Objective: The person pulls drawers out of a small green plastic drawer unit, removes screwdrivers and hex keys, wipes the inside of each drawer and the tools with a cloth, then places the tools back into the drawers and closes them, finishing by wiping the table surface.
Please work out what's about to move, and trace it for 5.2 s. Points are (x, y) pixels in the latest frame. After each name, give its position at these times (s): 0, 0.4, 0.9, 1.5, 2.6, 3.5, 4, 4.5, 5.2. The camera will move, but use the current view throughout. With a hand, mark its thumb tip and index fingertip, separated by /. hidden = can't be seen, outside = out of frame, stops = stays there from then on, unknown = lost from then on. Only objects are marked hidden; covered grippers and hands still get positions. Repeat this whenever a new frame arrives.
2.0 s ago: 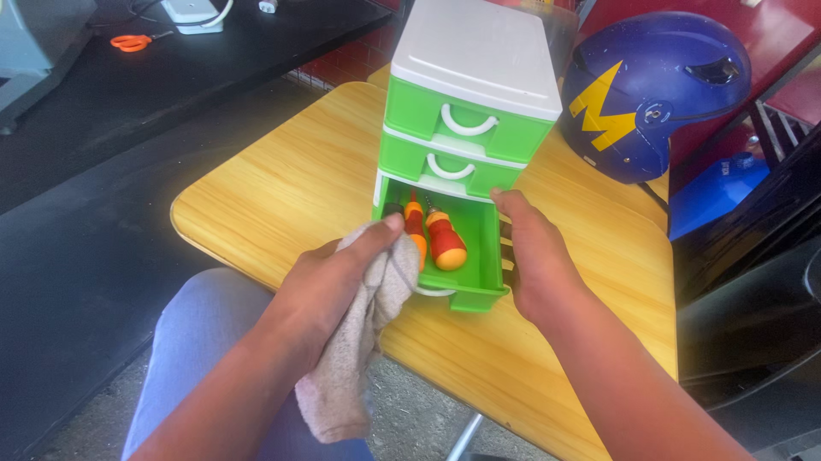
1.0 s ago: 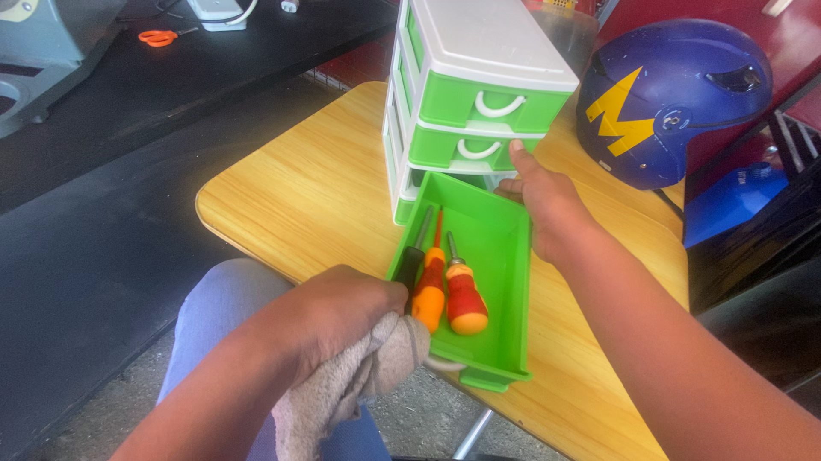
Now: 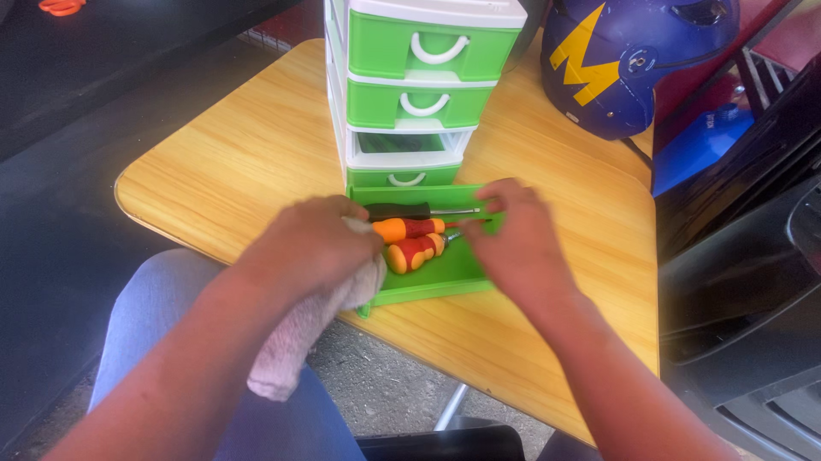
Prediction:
beige cloth: (308, 320) (342, 325) (342, 323) (338, 330) (336, 331) (422, 310) (438, 337) (356, 307) (345, 300)
green plastic drawer: (423, 246) (442, 239) (439, 240) (447, 252) (451, 257) (469, 263) (431, 243) (432, 242) (420, 236)
stubby red and orange screwdriver: (417, 251) (424, 256) (436, 263) (450, 290) (451, 265) (555, 256) (549, 255) hidden hidden
long orange and red screwdriver: (413, 229) (413, 233) (417, 250) (415, 264) (422, 231) (515, 172) (567, 173) (502, 172) (508, 158)
black-handled screwdriver: (403, 211) (403, 211) (404, 229) (411, 234) hidden hidden (535, 185) (525, 163) (523, 167)
left hand: (375, 233)/(365, 210) (393, 253)/(373, 226) (391, 255)/(373, 229) (386, 259)/(378, 216) (383, 257)/(385, 207) (502, 214)/(466, 208) (529, 277)/(487, 236) (481, 335)/(468, 274) (476, 318)/(461, 280)
right hand: (464, 228)/(484, 198) (407, 283)/(438, 212) (424, 289)/(427, 220) (416, 285)/(431, 240) (425, 288)/(439, 233) (490, 215)/(495, 223) (518, 202)/(554, 210) (505, 192)/(523, 193) (508, 222)/(507, 219)

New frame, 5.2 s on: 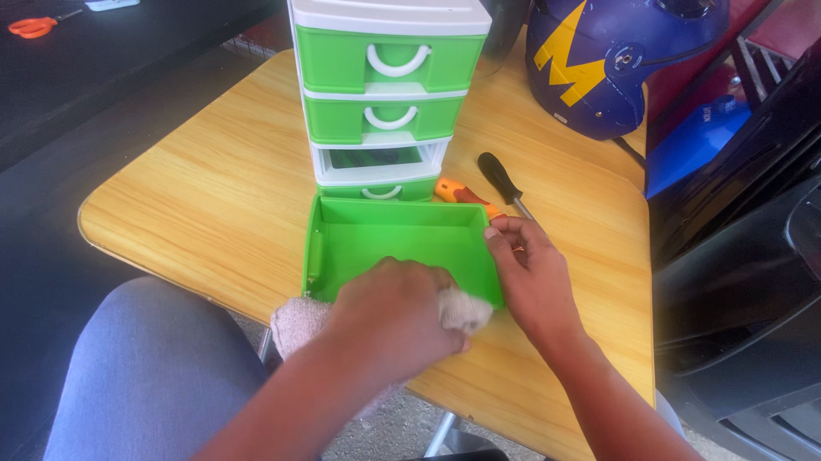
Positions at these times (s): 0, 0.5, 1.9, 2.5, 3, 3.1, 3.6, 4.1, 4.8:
beige cloth: (321, 327) (415, 261) (427, 255) (430, 258) (413, 268) (417, 265) (474, 307) (392, 276) (401, 204)
green plastic drawer: (400, 254) (403, 258) (405, 265) (405, 265) (395, 266) (401, 263) (392, 262) (437, 271) (444, 268)
stubby red and orange screwdriver: hidden (505, 216) (502, 217) (490, 197) (485, 210) stops
left hand: (460, 341)/(445, 299) (442, 278)/(409, 192) (427, 285)/(418, 225) (419, 288)/(423, 232) (394, 272)/(390, 221) (400, 265)/(389, 221) (482, 281)/(456, 276) (412, 252)/(377, 244) (447, 258)/(393, 158)
right hand: (492, 234)/(493, 230) (482, 238)/(485, 225) (509, 248)/(501, 238) (506, 225)/(496, 215) (478, 254)/(497, 268) (489, 248)/(484, 259) (490, 227)/(493, 224) (499, 228)/(484, 199) (554, 209)/(505, 232)

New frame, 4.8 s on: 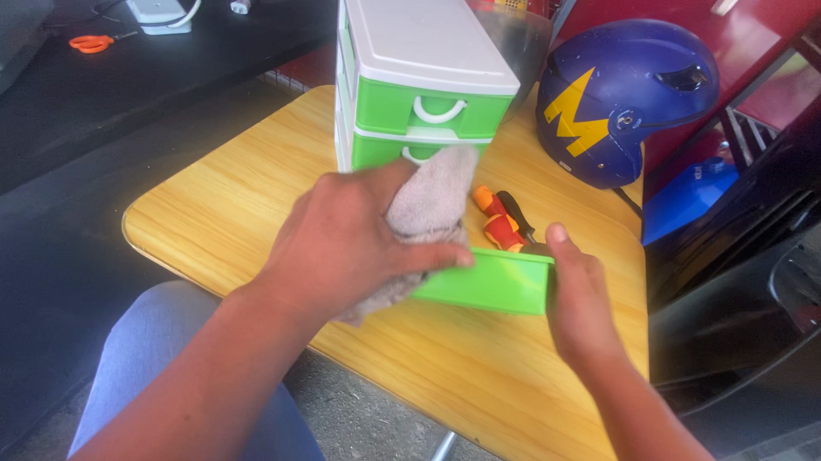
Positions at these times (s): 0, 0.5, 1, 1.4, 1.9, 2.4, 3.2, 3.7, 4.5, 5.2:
beige cloth: (423, 218) (513, 261) (537, 284) (337, 229) (236, 233) (368, 249) (440, 274) (491, 333) (441, 216) (417, 225)
green plastic drawer: (455, 278) (376, 300) (383, 279) (468, 263) (415, 277) (429, 288) (423, 289) (422, 283) (454, 274) (440, 280)
left hand: (462, 267)/(419, 177) (471, 300)/(492, 250) (506, 325)/(514, 267) (349, 193)/(304, 172) (270, 195)/(233, 216) (363, 286)/(350, 237) (447, 296)/(418, 261) (490, 322)/(472, 310) (453, 225)/(433, 184) (422, 247)/(401, 210)
right hand: (555, 232)/(509, 251) (507, 241)/(476, 218) (500, 226)/(465, 223) (577, 219)/(549, 229) (515, 297)/(511, 309) (488, 316)/(494, 278) (497, 320)/(504, 276) (510, 273)/(495, 263) (502, 299)/(512, 257) (482, 300)/(491, 263)

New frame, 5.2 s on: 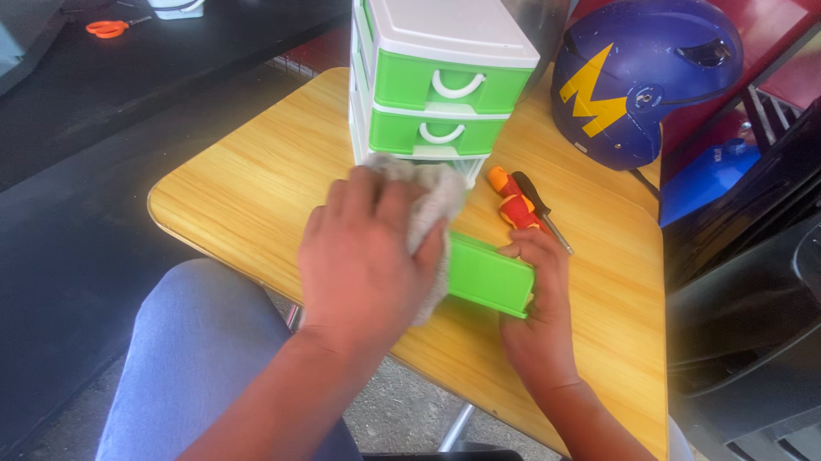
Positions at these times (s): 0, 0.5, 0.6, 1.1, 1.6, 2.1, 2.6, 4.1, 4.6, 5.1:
beige cloth: (434, 211) (395, 262) (412, 255) (366, 249) (433, 292) (368, 254) (393, 299) (420, 252) (428, 245) (445, 242)
green plastic drawer: (455, 266) (408, 255) (405, 254) (404, 263) (404, 260) (440, 232) (422, 252) (420, 231) stops
stubby red and orange screwdriver: (520, 214) (520, 214) (520, 214) (520, 214) (520, 214) (520, 214) (520, 214) (552, 197) (487, 233) (476, 255)
left hand: (438, 233)/(417, 197) (402, 262)/(380, 239) (421, 270)/(401, 241) (363, 222)/(330, 194) (442, 266)/(427, 235) (339, 209)/(298, 162) (393, 245)/(357, 217) (403, 196)/(383, 173) (453, 182)/(427, 181) (469, 226)/(428, 190)
right hand: (495, 289)/(505, 252) (459, 345)/(471, 262) (461, 335)/(496, 238) (444, 342)/(472, 234) (466, 326)/(484, 243) (521, 184)/(482, 215) (485, 258)/(490, 289) (570, 225)/(542, 243) (521, 221)/(498, 240) (464, 217)/(422, 214)

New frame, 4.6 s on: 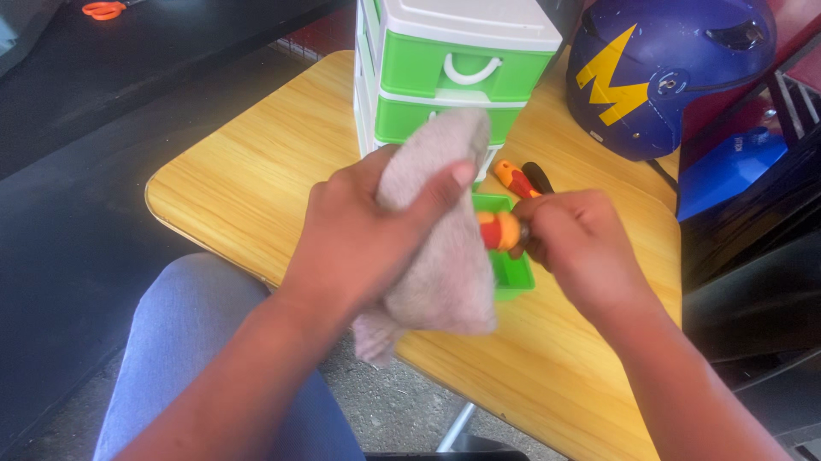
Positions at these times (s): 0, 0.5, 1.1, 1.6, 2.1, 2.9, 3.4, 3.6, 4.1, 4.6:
beige cloth: (436, 243) (455, 240) (390, 222) (421, 234) (357, 207) (499, 248) (500, 234) (499, 235) (481, 219) (428, 211)
stubby red and orange screwdriver: (500, 230) (489, 254) (474, 283) (486, 296) (463, 266) (379, 286) stops
long orange and red screwdriver: (517, 182) (517, 182) (517, 182) (517, 182) (517, 182) (526, 197) (529, 202) (524, 212) (559, 158) (482, 163)
left hand: (464, 177)/(435, 175) (481, 224)/(437, 185) (395, 137)/(357, 136) (422, 197)/(400, 184) (351, 159)/(328, 146) (514, 210)/(482, 197) (513, 204)/(484, 197) (510, 206)/(481, 201) (490, 179)/(460, 167) (418, 148)/(371, 150)
right hand: (534, 217)/(509, 237) (474, 213)/(429, 209) (465, 234)/(443, 245) (463, 221)/(450, 247) (439, 275)/(450, 249) (513, 230)/(518, 198) (514, 242)/(525, 206) (514, 239)/(516, 221) (563, 206)/(542, 217) (497, 218)/(488, 250)

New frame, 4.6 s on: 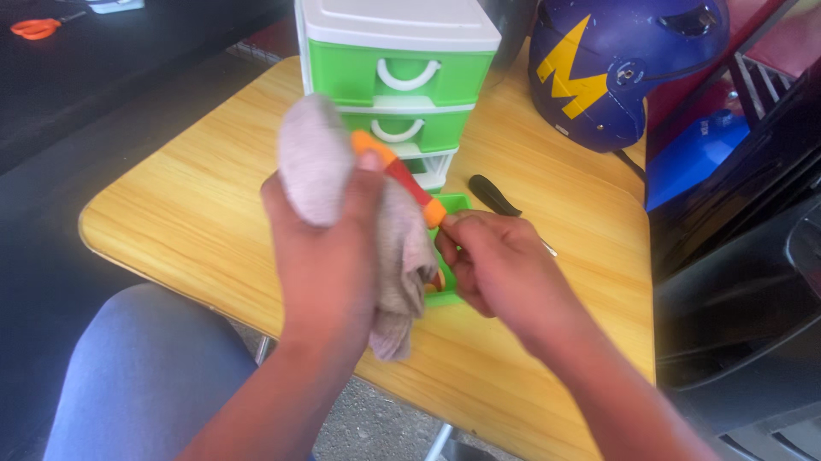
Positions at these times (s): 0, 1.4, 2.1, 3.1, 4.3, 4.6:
beige cloth: (378, 224) (386, 259) (297, 236) (391, 228) (451, 223) (397, 222)
long orange and red screwdriver: (402, 179) (378, 179) (447, 296) hidden (335, 287) hidden
left hand: (357, 159)/(315, 162) (373, 185)/(349, 168) (282, 176)/(247, 165) (394, 191)/(357, 162) (461, 180)/(426, 156) (398, 177)/(356, 156)
right hand: (456, 226)/(448, 260) (403, 230)/(382, 220) (403, 268)/(393, 270) (427, 253)/(412, 223) (506, 216)/(496, 211) (440, 238)/(412, 255)

